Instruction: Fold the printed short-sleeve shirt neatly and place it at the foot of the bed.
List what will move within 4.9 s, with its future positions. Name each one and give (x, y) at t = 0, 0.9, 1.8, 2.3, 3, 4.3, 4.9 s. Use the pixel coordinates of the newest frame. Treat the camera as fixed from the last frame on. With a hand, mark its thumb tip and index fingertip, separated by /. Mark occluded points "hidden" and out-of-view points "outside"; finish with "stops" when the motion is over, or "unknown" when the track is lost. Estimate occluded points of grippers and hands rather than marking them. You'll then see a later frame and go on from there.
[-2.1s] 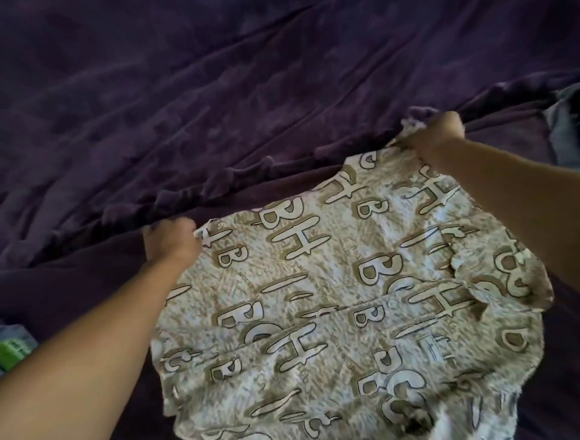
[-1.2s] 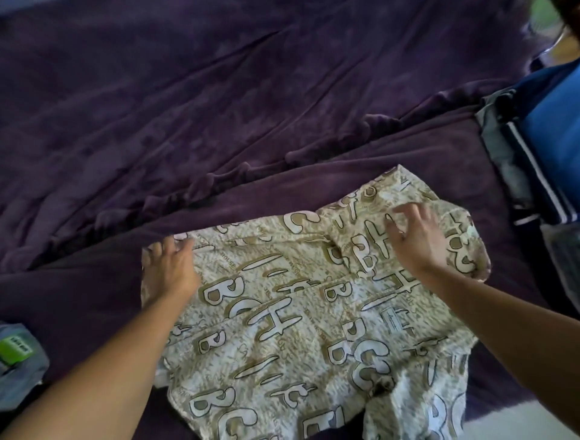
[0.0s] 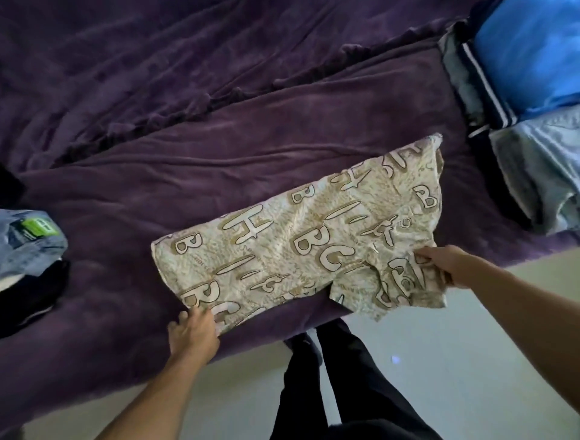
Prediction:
beige letter-print short-sleeve shirt: (304, 236) (300, 239) (299, 232) (296, 228) (289, 247) (208, 271) (216, 274)
left hand: (213, 326)/(212, 310) (259, 321)/(266, 300) (348, 247)/(359, 227) (288, 232)/(295, 232) (276, 216)/(267, 218) (116, 268)/(120, 266) (204, 244)/(198, 221)
right hand: (411, 257)/(419, 265) (393, 191)/(379, 206) (407, 196)/(453, 186) (359, 216)/(357, 183) (342, 223)/(353, 210) (177, 304)/(177, 286) (228, 271)/(239, 245)

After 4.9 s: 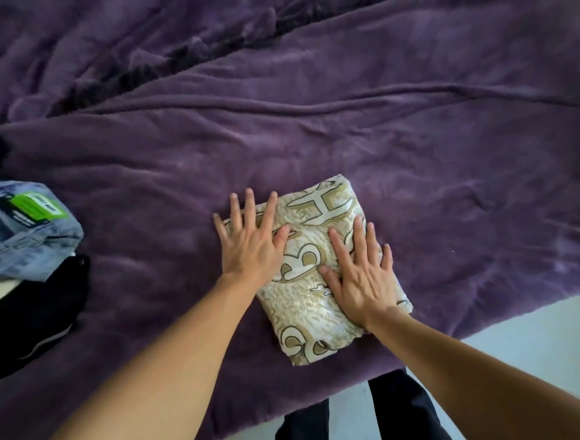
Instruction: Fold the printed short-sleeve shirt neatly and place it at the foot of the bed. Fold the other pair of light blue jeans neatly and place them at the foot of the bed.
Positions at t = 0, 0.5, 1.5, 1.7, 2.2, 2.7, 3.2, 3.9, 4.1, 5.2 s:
beige letter-print short-sleeve shirt: (310, 268) (315, 267) outside outside outside outside outside stops
left hand: (287, 225)/(271, 193) (341, 189)/(312, 175) outside outside outside outside outside unknown
right hand: (324, 263)/(338, 225) (347, 287)/(367, 249) outside outside outside outside outside unknown

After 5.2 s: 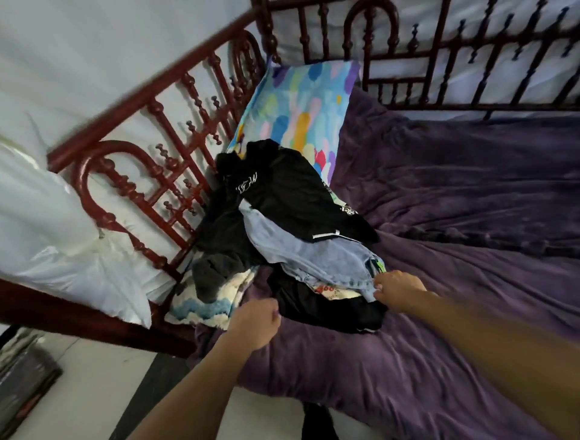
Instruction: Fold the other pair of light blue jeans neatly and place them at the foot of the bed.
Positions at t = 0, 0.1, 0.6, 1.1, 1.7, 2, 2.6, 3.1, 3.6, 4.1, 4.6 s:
light blue jeans with green tag: (308, 254) (308, 254) (299, 258) (338, 268) (348, 195) (367, 204) (323, 229) (253, 180) (229, 341) (465, 428) (440, 268)
left hand: (279, 309)/(276, 310) (277, 295)/(275, 297) (276, 271)/(279, 269) (317, 224)/(325, 221) (262, 139)/(267, 126) (327, 155)/(320, 164) (311, 226)/(313, 224) (324, 120)/(351, 42) (484, 241)/outside outside (471, 217)/(484, 181)
right hand: (376, 289)/(376, 286) (373, 290)/(374, 287) (346, 276)/(346, 277) (361, 271)/(372, 261) (425, 111)/(441, 94) (435, 96)/(427, 79) (404, 128)/(401, 135) (430, 37)/(383, 4) unknown

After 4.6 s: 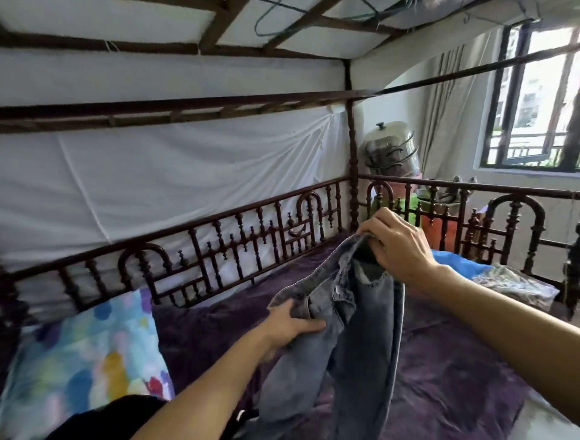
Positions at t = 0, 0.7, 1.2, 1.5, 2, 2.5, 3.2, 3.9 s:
light blue jeans with green tag: (340, 354) (254, 295) (283, 320) (354, 331) (422, 328) (437, 319) (430, 337) (412, 356)
left hand: (330, 324)/(316, 309) (127, 137)/(114, 146) (217, 183)/(220, 177) (334, 212)/(336, 199) (394, 241)/(399, 241) (422, 250)/(426, 251) (405, 303)/(406, 304) (327, 410)/(322, 416)
right hand: (370, 239)/(362, 230) (303, 134)/(311, 119) (353, 204)/(377, 209) (444, 243)/(467, 247) (490, 275)/(494, 274) (494, 281)/(501, 283) (478, 310)/(476, 311) (383, 357)/(380, 358)

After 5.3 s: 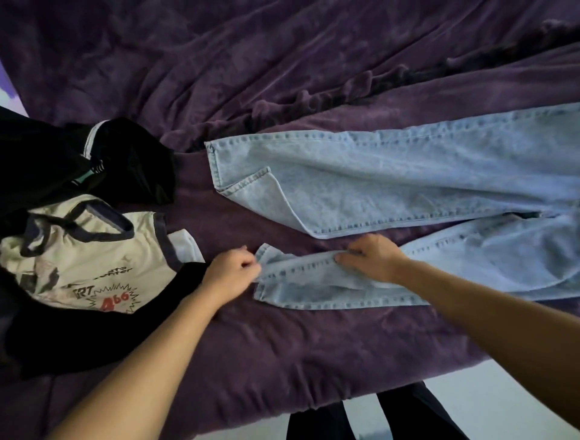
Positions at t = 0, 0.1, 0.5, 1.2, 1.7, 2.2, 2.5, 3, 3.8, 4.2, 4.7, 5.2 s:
light blue jeans with green tag: (444, 213) (454, 214) (419, 217) (450, 221) (474, 214) (518, 248) (531, 235) (466, 185) (448, 184) (413, 180) (384, 187) (385, 182)
left hand: (258, 270)/(251, 278) (252, 248)/(248, 259) (247, 204)/(264, 170) (395, 321)/(405, 314) (467, 297)/(470, 280) (477, 350)/(477, 331) (472, 288)/(466, 282) (452, 126)/(439, 109) (281, 274)/(259, 258) (203, 160)/(182, 158) (233, 190)/(229, 190) (233, 215)/(211, 213)
right hand: (338, 255)/(362, 264) (337, 236)/(361, 245) (290, 251)/(277, 238) (526, 308)/(521, 288) outside outside outside outside (427, 215)/(418, 197) (376, 185)/(376, 160) (325, 167)/(325, 146) (318, 158)/(316, 135)

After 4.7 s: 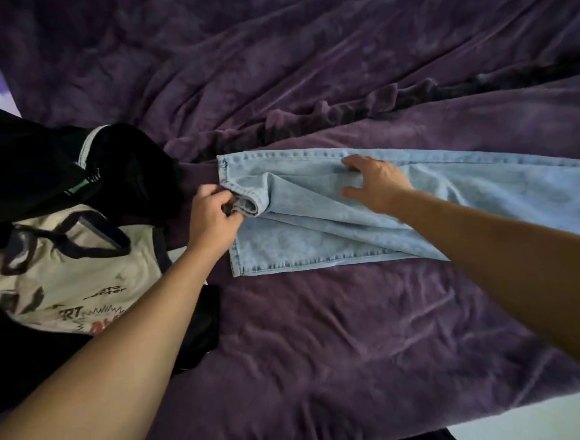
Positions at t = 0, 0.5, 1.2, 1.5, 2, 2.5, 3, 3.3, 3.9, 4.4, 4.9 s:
light blue jeans with green tag: (408, 213) (411, 210) (433, 210) (401, 211) (498, 208) (509, 216) (532, 218) (576, 221) (473, 211) (457, 213) (456, 209)
left hand: (242, 209)/(237, 209) (240, 236)/(215, 232) (231, 141)/(212, 137) (256, 214)/(228, 225) (440, 163)/(421, 166) (453, 233)/(441, 206) (575, 264)/(576, 239) (524, 224)/(510, 219) (385, 275)/(387, 264) (461, 247)/(481, 215) (378, 184)/(380, 167)
right hand: (344, 189)/(344, 165) (338, 179)/(337, 155) (359, 225)/(358, 194) (339, 214)/(354, 185) (442, 230)/(460, 200) outside outside outside (506, 255)/(501, 220) (564, 222)/outside (526, 181)/(544, 129)

